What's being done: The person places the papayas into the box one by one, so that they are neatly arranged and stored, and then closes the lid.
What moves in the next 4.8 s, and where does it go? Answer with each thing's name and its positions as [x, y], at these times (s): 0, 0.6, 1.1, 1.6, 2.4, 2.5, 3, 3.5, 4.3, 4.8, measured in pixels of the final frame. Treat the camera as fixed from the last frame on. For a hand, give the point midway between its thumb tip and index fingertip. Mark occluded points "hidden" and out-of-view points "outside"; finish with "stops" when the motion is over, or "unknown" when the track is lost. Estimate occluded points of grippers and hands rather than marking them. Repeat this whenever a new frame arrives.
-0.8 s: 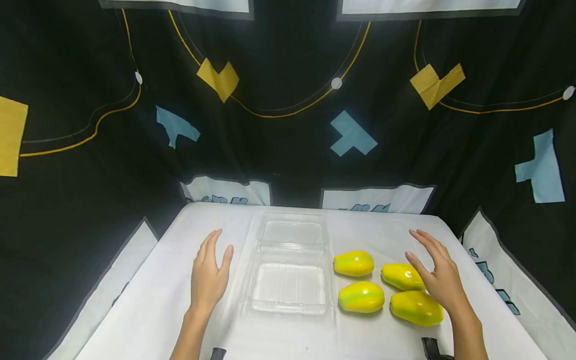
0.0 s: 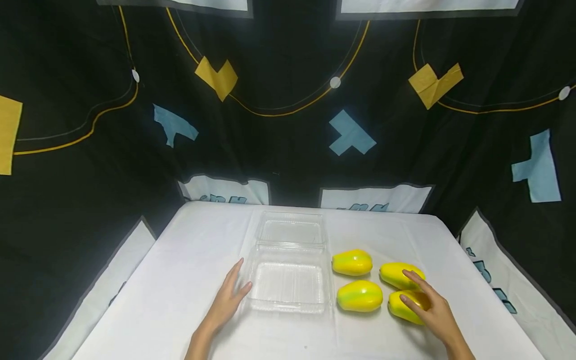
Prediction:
yellow papaya: [409, 307] [413, 305] [413, 305] [412, 306] [387, 278] [378, 273] [324, 250] [282, 244] [267, 258] [266, 260]
right hand: [394, 281] [392, 298] [396, 301] [396, 300] [375, 268] [366, 263] [312, 245] [271, 240] [257, 252] [255, 255]

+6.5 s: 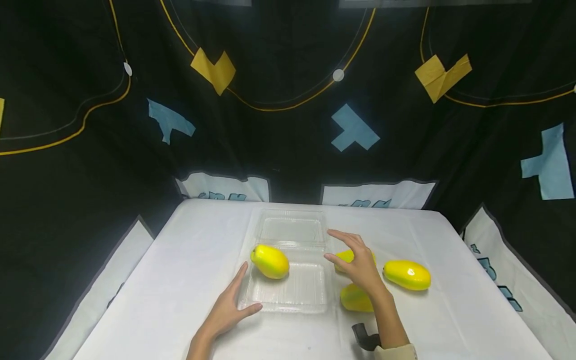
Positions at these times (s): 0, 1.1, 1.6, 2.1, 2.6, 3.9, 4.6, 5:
yellow-green papaya: [356, 298] [356, 298] [363, 294] [365, 295] [364, 291] [288, 270] [270, 277] [267, 282]
right hand: [319, 243] [348, 285] [350, 291] [355, 293] [356, 289] [282, 270] [265, 276] [262, 281]

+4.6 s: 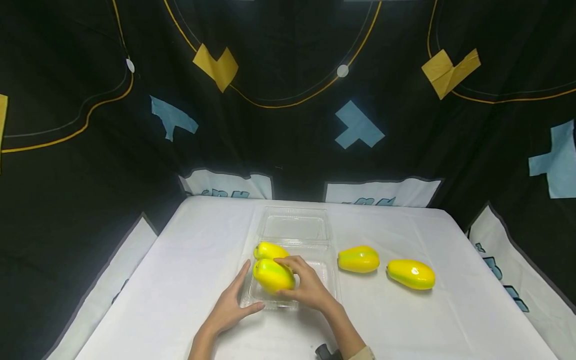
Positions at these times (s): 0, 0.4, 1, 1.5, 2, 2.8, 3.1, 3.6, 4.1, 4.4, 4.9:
right hand: [268, 274] [265, 279] [264, 280] [264, 279] [270, 275] [365, 253] [387, 253] [396, 260] [398, 268] [405, 270] [402, 274]

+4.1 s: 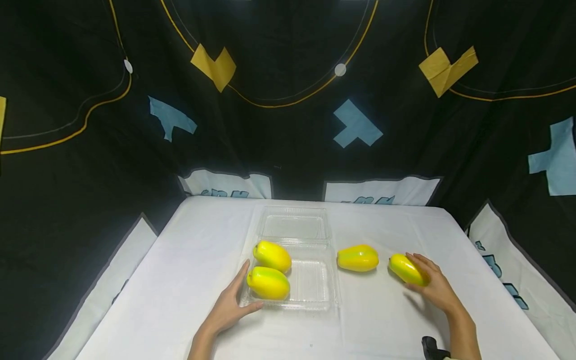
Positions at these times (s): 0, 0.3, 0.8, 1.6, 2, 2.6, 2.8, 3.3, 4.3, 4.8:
yellow papaya: [409, 270] [410, 270] [410, 276] [379, 259] [352, 240] [307, 250] [305, 256] stops
right hand: [397, 267] [404, 268] [401, 273] [375, 255] [348, 240] [304, 251] [302, 255] [302, 259] [326, 246] [344, 251]

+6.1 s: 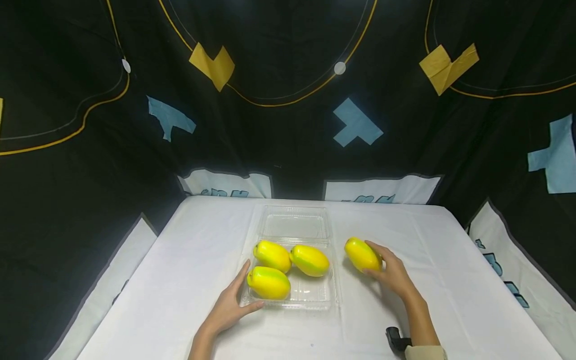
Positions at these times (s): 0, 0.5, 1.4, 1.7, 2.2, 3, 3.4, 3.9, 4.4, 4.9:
yellow papaya: [363, 256] [353, 251] [314, 272] [310, 276] [309, 284] stops
right hand: [356, 255] [347, 251] [310, 270] [306, 275] [306, 282] [306, 282] [306, 282] [307, 278] [321, 233] [324, 223]

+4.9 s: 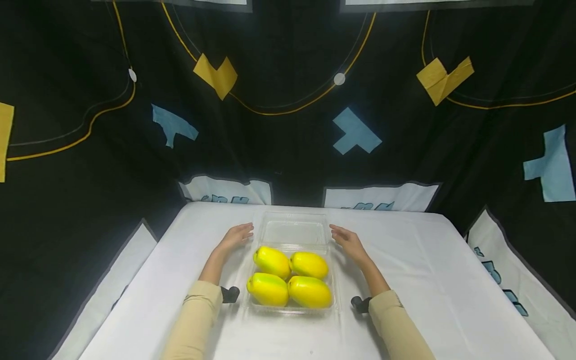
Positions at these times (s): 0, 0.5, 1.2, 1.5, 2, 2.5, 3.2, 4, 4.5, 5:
clear plastic clamshell box: [292, 262] [292, 258] [295, 245] [295, 246] [294, 251] [294, 268] [292, 276] [299, 272] stops
left hand: [247, 225] [255, 223] [251, 193] [250, 193] [247, 201] [244, 229] [241, 269] [248, 278] stops
right hand: [324, 229] [322, 231] [328, 203] [330, 200] [334, 207] [334, 241] [333, 275] [335, 280] stops

